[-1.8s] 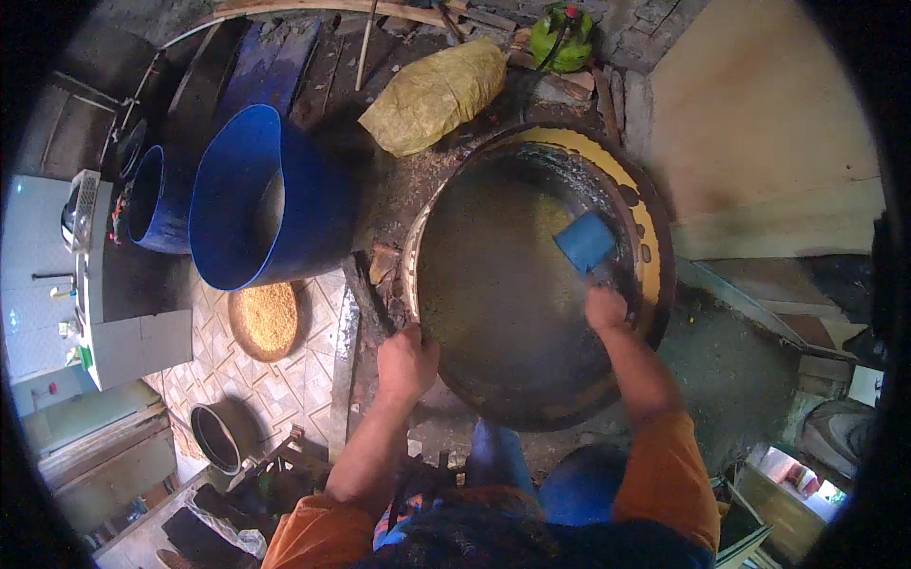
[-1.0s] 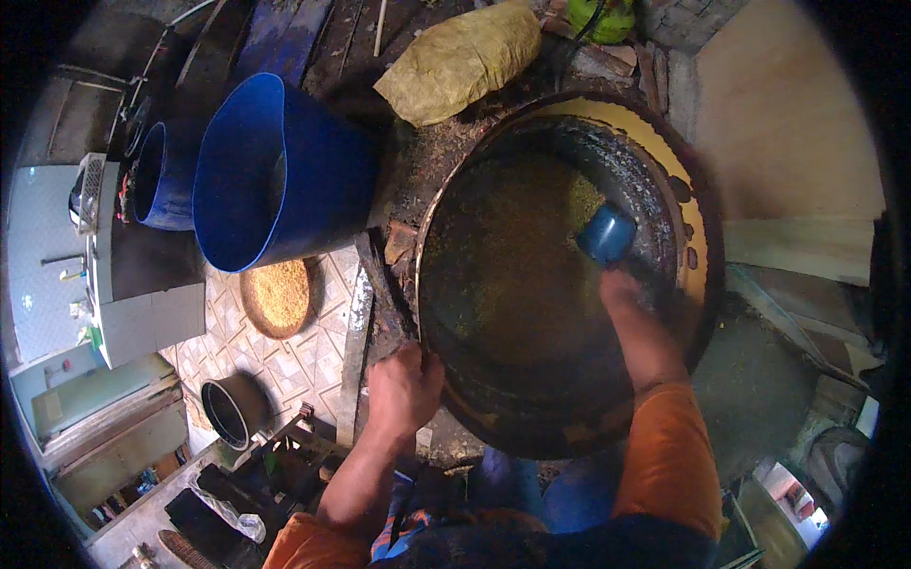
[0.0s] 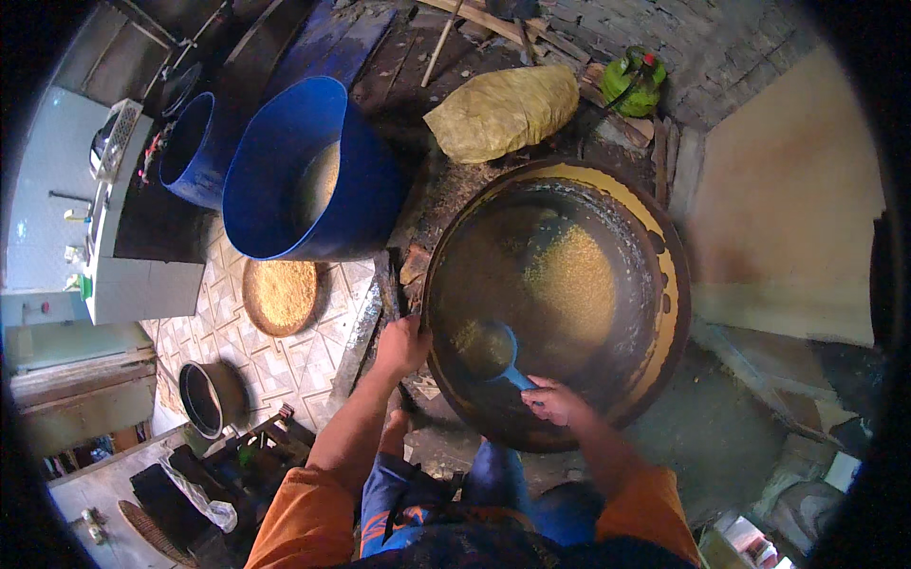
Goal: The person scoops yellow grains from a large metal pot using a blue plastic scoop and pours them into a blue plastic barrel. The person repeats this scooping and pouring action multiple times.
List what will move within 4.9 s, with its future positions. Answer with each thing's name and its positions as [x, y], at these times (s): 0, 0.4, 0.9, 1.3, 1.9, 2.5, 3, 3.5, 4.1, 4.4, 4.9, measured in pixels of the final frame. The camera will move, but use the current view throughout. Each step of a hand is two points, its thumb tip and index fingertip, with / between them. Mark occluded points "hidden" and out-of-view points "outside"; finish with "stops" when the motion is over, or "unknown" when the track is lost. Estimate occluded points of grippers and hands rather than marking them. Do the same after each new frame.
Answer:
blue plastic scoop with handle: [491, 351] [516, 343] [318, 321] [220, 274] [133, 237] [398, 278] [622, 335] [628, 289] [595, 260] [601, 284] [558, 364]
left hand: [427, 333]/[415, 331] [433, 328]/[421, 324] [360, 438]/[356, 441] [339, 482]/[344, 487] [326, 479]/[333, 482] [344, 372]/[341, 362] [426, 307]/[415, 297] [440, 322]/[432, 320] [476, 339]/[460, 342] [473, 339]/[458, 341] [449, 330]/[433, 332]
right hand: [525, 394]/[519, 387] [547, 416]/[547, 407] [359, 394]/[361, 368] [239, 305]/[240, 294] [179, 264]/[156, 248] [414, 393]/[426, 342] [602, 402]/[619, 371] [613, 345]/[623, 325] [601, 300]/[606, 294] [596, 325]/[600, 325] [558, 396]/[553, 386]

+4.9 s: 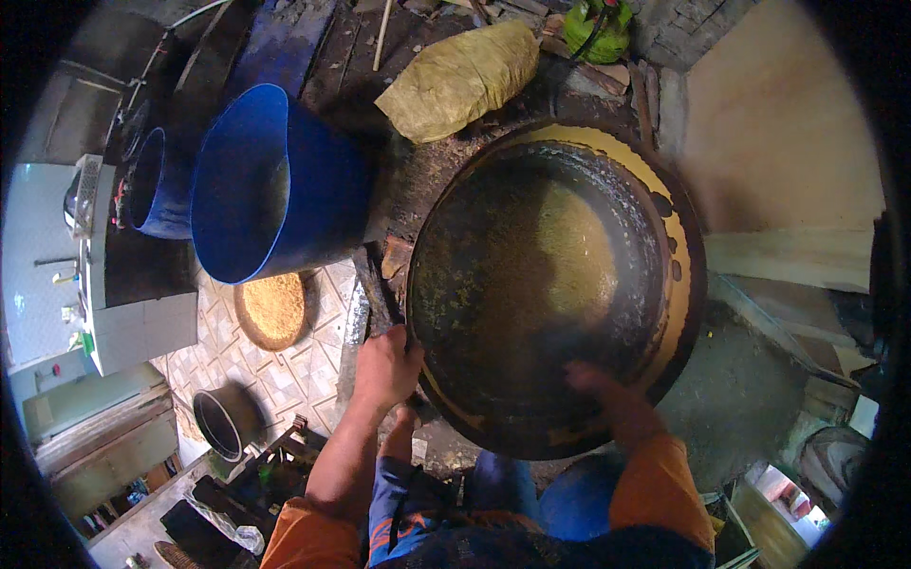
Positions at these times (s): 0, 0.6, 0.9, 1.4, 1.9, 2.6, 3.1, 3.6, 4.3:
blue plastic scoop with handle: [564, 346] [487, 348] [470, 355] [229, 350] [146, 298] [161, 324] [530, 312] [614, 275] [596, 227]
left hand: [418, 344]/[402, 348] [393, 326]/[383, 323] [365, 359]/[360, 366] [332, 476]/[337, 484] [345, 494]/[354, 500] [307, 440]/[313, 434] [382, 343]/[371, 326] [390, 323]/[384, 318] [454, 368]/[435, 372]
right hand: [567, 382]/[562, 370] [525, 409]/[523, 394] [514, 450]/[514, 430] [262, 392]/[262, 370] [180, 320]/[168, 307] [200, 385]/[195, 347] [535, 414]/[547, 370] [607, 347]/[614, 314] [612, 278]/[613, 255]

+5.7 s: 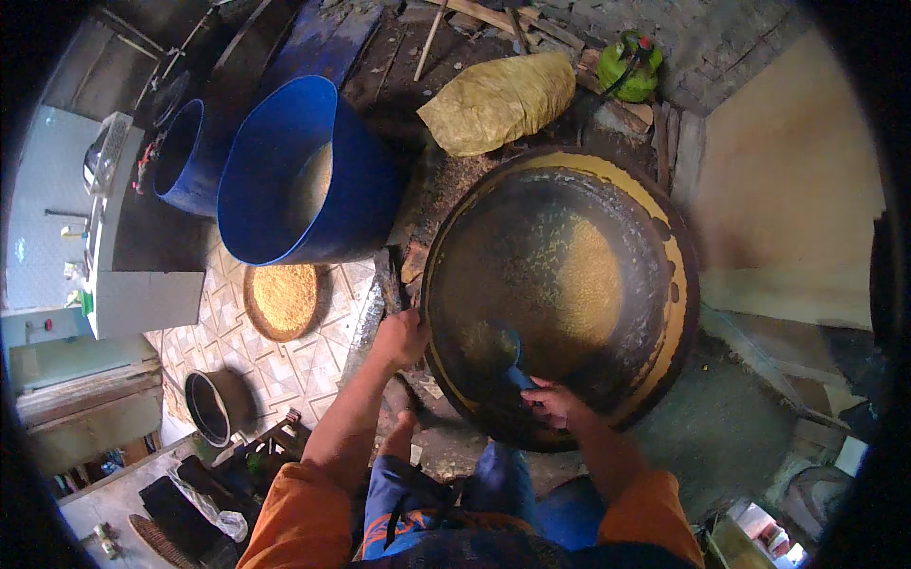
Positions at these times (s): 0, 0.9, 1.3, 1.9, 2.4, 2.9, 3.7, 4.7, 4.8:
blue plastic scoop with handle: [494, 349] [283, 335] [191, 283] [127, 263] [358, 289] [634, 303] [622, 259] [589, 345] [575, 360]
left hand: [426, 328]/[414, 328] [348, 464]/[348, 477] [340, 482]/[346, 490] [326, 460]/[333, 461] [357, 381]/[350, 364] [424, 313]/[419, 299] [486, 354]/[474, 355] [475, 350]/[460, 349] [470, 347]/[455, 344]
right hand: [525, 395]/[522, 381] [324, 388]/[325, 372] [219, 317]/[216, 301] [175, 303]/[154, 284] [388, 406]/[392, 362] [617, 367]/[629, 350] [628, 311]/[626, 294] [583, 394]/[584, 389] [570, 399]/[570, 392]

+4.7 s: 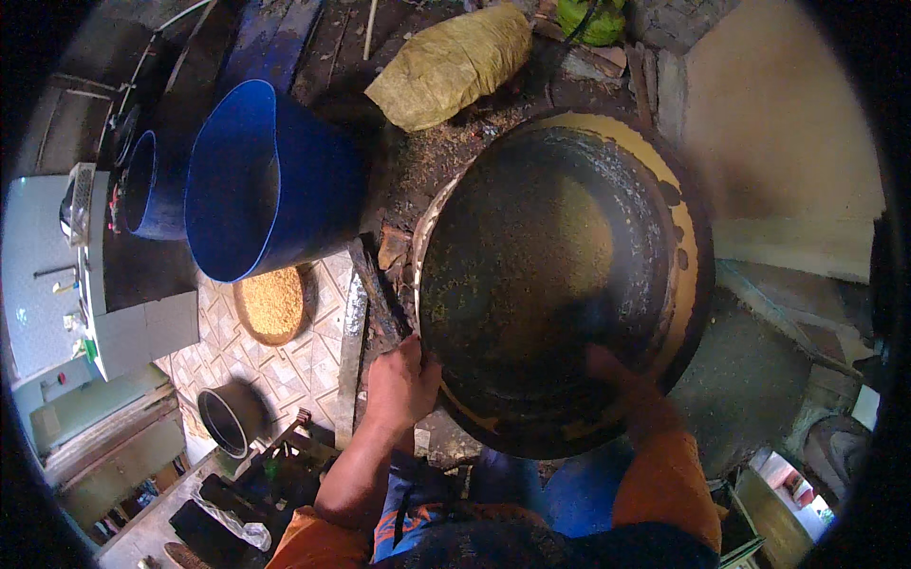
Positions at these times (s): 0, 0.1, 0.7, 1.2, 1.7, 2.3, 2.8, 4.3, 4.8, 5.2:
blue plastic scoop with handle: [587, 316] [572, 334] [464, 329] [405, 349] [210, 328] [111, 305] [206, 321] [602, 216] [592, 220] [594, 305]
left hand: [435, 359]/[420, 358] [430, 355]/[414, 352] [388, 325]/[379, 321] [367, 380]/[366, 384] [332, 464]/[338, 470] [336, 469]/[344, 473] [314, 413]/[312, 397] [449, 373]/[435, 377] [448, 367]/[431, 371] [438, 362]/[423, 364]
right hand: [584, 370]/[585, 364] [570, 377]/[570, 369] [499, 388]/[496, 373] [463, 452]/[461, 432] [239, 358]/[239, 347] [154, 324]/[137, 312] [255, 413]/[251, 374] [618, 276]/[615, 256] [609, 275]/[607, 261] [594, 352]/[594, 348]

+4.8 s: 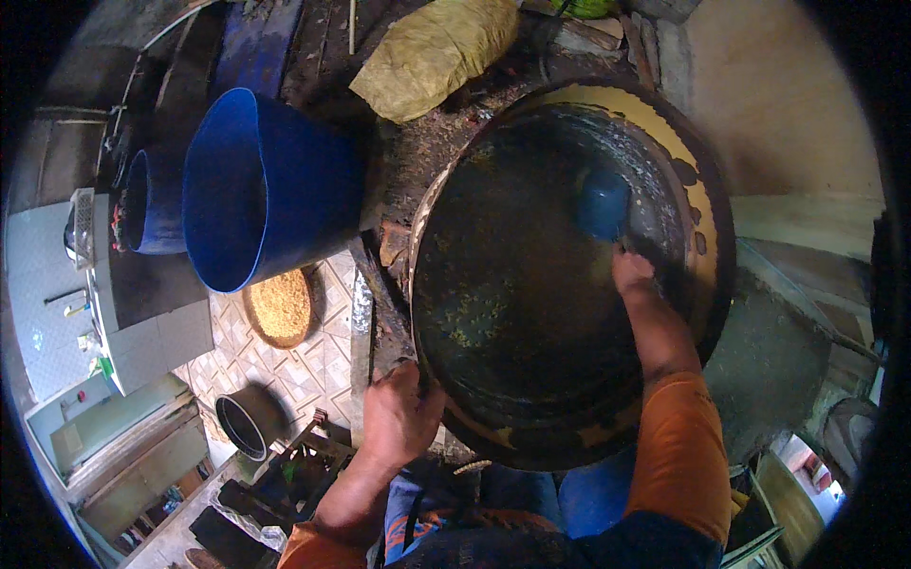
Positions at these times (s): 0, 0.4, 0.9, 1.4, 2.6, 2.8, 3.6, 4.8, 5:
blue plastic scoop with handle: [604, 205] [609, 296] [499, 346] [450, 363] [124, 331] [119, 330] [596, 294] [589, 191] [599, 200]
left hand: [437, 388]/[419, 391] [428, 381]/[412, 383] [383, 353]/[373, 347] [378, 348]/[374, 346] [339, 474]/[346, 474] [335, 468]/[342, 467] [393, 348]/[370, 321] [432, 370]/[413, 377] [427, 373]/[410, 377]
right hand: [624, 264]/[622, 248] [610, 347]/[611, 343] [522, 377]/[523, 367] [500, 445]/[506, 435] [161, 342]/[142, 334] [162, 344]/[140, 336] [582, 405]/[601, 367] [618, 246]/[614, 223] [622, 252]/[624, 248]

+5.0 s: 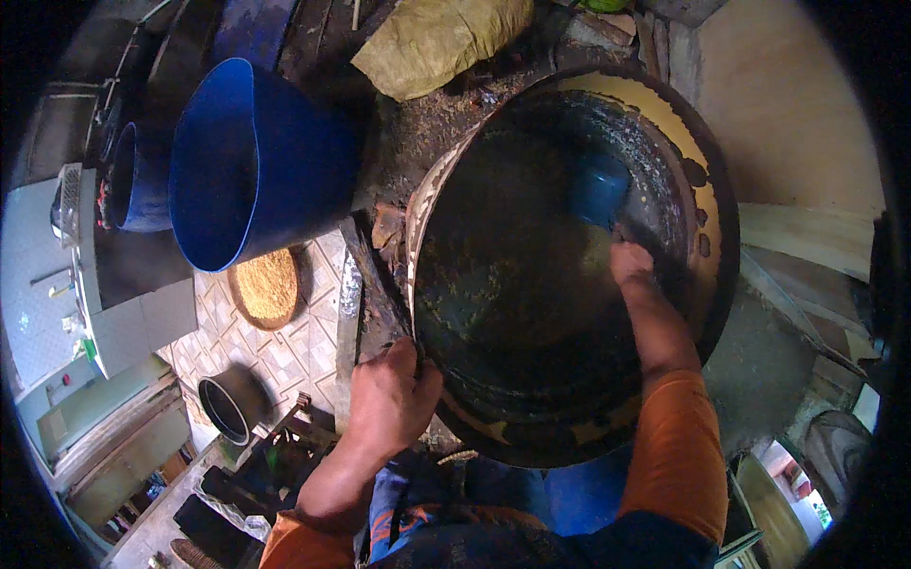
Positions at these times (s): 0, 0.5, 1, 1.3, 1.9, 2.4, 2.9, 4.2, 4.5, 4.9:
blue plastic scoop with handle: [599, 192] [595, 300] [471, 331] [451, 332] [210, 371] [127, 313] [92, 317] [610, 275] [599, 198] [464, 323]
left hand: [428, 368]/[409, 372] [415, 358]/[399, 355] [377, 326]/[365, 318] [374, 324]/[363, 317] [329, 440]/[333, 438] [331, 462]/[339, 462] [327, 446]/[329, 434] [383, 329]/[381, 313] [432, 384]/[417, 378] [439, 389]/[424, 390]
right hand: [620, 246]/[622, 242] [608, 344]/[606, 342] [510, 373]/[508, 360] [503, 412]/[502, 396] [262, 441]/[260, 426] [162, 336]/[154, 321] [143, 353]/[118, 338] [597, 333]/[606, 309] [577, 245]/[585, 229] [500, 317]/[495, 300]

